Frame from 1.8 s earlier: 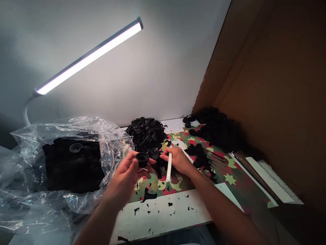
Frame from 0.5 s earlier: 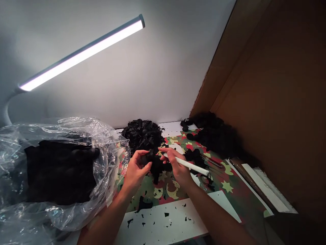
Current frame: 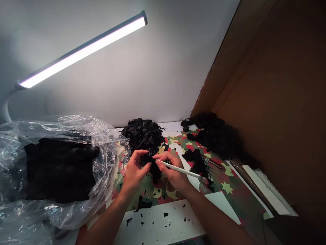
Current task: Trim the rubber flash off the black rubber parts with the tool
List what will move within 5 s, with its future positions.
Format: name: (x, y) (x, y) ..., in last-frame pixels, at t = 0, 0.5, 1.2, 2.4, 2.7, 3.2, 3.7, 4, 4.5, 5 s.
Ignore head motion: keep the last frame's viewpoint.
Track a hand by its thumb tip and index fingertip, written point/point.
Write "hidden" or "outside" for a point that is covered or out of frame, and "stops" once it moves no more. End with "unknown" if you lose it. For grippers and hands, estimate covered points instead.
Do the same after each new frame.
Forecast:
white flat trimming tool: (179, 169) (176, 162) (183, 165) (170, 176) (181, 159) (159, 179) (160, 187) (155, 175) (160, 168) (179, 145)
black round rubber part: (149, 160) (149, 161) (150, 161) (149, 166) (146, 162) (147, 167) (147, 167) (140, 157) (147, 164) (145, 163)
left hand: (152, 162)/(148, 153) (151, 162)/(147, 156) (153, 164)/(145, 147) (148, 169)/(142, 143) (148, 164)/(149, 148) (150, 169)/(156, 158) (150, 161)/(150, 164) (140, 152)/(140, 150) (150, 160)/(151, 162) (148, 163)/(149, 160)
right hand: (158, 161)/(160, 165) (168, 147)/(165, 149) (162, 158)/(164, 163) (159, 156)/(156, 159) (168, 152)/(168, 156) (153, 163)/(156, 170) (154, 166)/(158, 177) (155, 164)/(158, 174) (156, 161)/(151, 163) (170, 145)/(170, 153)

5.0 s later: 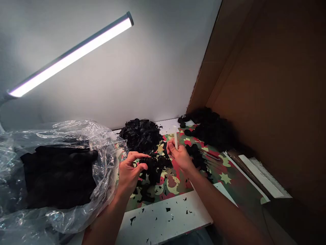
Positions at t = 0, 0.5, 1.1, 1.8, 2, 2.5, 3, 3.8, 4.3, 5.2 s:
white flat trimming tool: (176, 142) (168, 150) (151, 188) (147, 169) (149, 170) (147, 179) (154, 164) (162, 153) (165, 150) (162, 159)
black round rubber part: (144, 162) (148, 158) (147, 164) (145, 163) (145, 164) (150, 164) (141, 151) (147, 158) (134, 154) (146, 156)
left hand: (146, 162)/(147, 158) (143, 158)/(146, 151) (145, 161)/(150, 160) (146, 168)/(146, 161) (146, 168)/(150, 162) (150, 155)/(147, 156) (136, 146)/(140, 145) (152, 160)/(149, 152) (136, 159)/(134, 150) (147, 159)/(145, 152)
right hand: (167, 142)/(168, 150) (155, 154)/(154, 154) (154, 167)/(149, 169) (150, 166)/(152, 167) (154, 167)/(156, 173) (149, 170)/(154, 177) (155, 158)/(158, 162) (153, 158)/(152, 162) (160, 151)/(161, 155) (152, 159)/(149, 162)

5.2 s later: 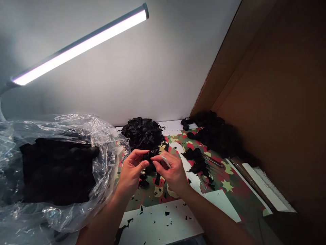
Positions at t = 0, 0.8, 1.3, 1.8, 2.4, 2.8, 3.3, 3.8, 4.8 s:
white flat trimming tool: (166, 161) (175, 149) (172, 152) (173, 151) (180, 173) (177, 176) (172, 187) (184, 170) (176, 151)
black round rubber part: (149, 157) (150, 159) (153, 160) (154, 162) (150, 164) (149, 166) (148, 165) (147, 160) (154, 160)
left hand: (150, 161)/(148, 152) (150, 161)/(150, 154) (152, 163)/(145, 147) (152, 162)/(151, 160) (149, 162)/(150, 165) (147, 162)/(149, 166) (148, 163)/(150, 166) (144, 154)/(149, 154) (154, 162)/(156, 152)
right hand: (155, 161)/(152, 163) (166, 150)/(167, 153) (158, 159)/(158, 164) (158, 158)/(159, 165) (158, 165)/(158, 166) (156, 168)/(156, 170) (155, 169)/(149, 168) (167, 154)/(162, 157) (159, 161)/(162, 168)

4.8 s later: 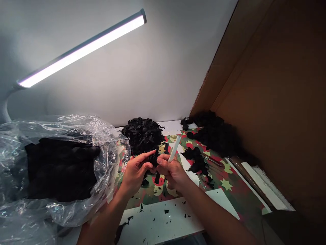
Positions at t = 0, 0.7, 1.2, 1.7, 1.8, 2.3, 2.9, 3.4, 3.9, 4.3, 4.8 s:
white flat trimming tool: (175, 150) (181, 152) (159, 171) (171, 156) (172, 158) (180, 159) (171, 171) (166, 169) (162, 167) (155, 169) (150, 177)
black round rubber part: hidden hidden hidden hidden (147, 151) (150, 159) (147, 159) (150, 160) stops
left hand: (154, 161)/(155, 151) (102, 178)/(108, 176) (120, 219)/(121, 225) (147, 164)/(150, 156) (144, 156)/(149, 149) (156, 161)/(150, 154) (154, 162)/(150, 158) (154, 162)/(149, 160) (149, 157)/(148, 152) (153, 165)/(156, 151) (150, 159)/(150, 159)
right hand: (159, 159)/(161, 166) (177, 144)/(165, 157) (151, 166)/(149, 167) (164, 147)/(166, 152) (165, 147)/(167, 151) (170, 148)/(161, 147) (156, 163)/(157, 165) (162, 157)/(158, 157) (156, 157)/(154, 155) (155, 160)/(157, 162) (151, 161)/(155, 166)

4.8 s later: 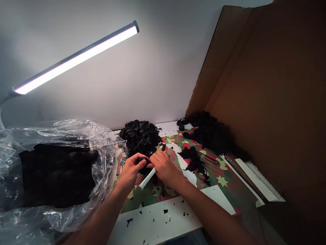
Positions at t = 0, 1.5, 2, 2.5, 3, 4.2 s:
white flat trimming tool: (148, 178) (149, 190) (160, 164) (162, 157) (157, 173) (160, 162)
left hand: (147, 160)/(148, 161) (141, 148)/(139, 153) (147, 156)/(144, 159) (148, 158)/(145, 161) stops
right hand: (148, 162)/(152, 166) (149, 173)/(154, 179) (149, 158)/(148, 161) (155, 157)/(154, 158) (151, 159)/(149, 161) (150, 161)/(151, 163)

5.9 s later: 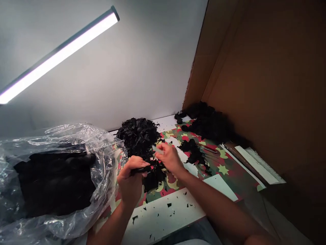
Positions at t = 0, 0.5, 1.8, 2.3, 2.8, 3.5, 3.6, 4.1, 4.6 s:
white flat trimming tool: (157, 150) (163, 152) (170, 150) (174, 162) (171, 173) (172, 174) (172, 176) (177, 155) (181, 169)
black round rubber part: (142, 170) (143, 160) (147, 160) (146, 159) (145, 162) (145, 163) (145, 163) (145, 157) (146, 158)
left hand: (146, 165)/(144, 167) (139, 159)/(140, 153) (146, 162)/(145, 155) (147, 162)/(142, 162) (147, 162)/(144, 165) (147, 163)/(145, 166) (148, 163)/(146, 165) (141, 158)/(144, 157) (143, 159)/(141, 154)
right hand: (156, 155)/(156, 155) (149, 155)/(148, 160) (152, 156)/(153, 162) (154, 157)/(152, 156) (150, 164)/(150, 166) (151, 165)/(149, 166) (152, 165)/(149, 168) (156, 152)/(154, 156) (159, 156)/(155, 157)

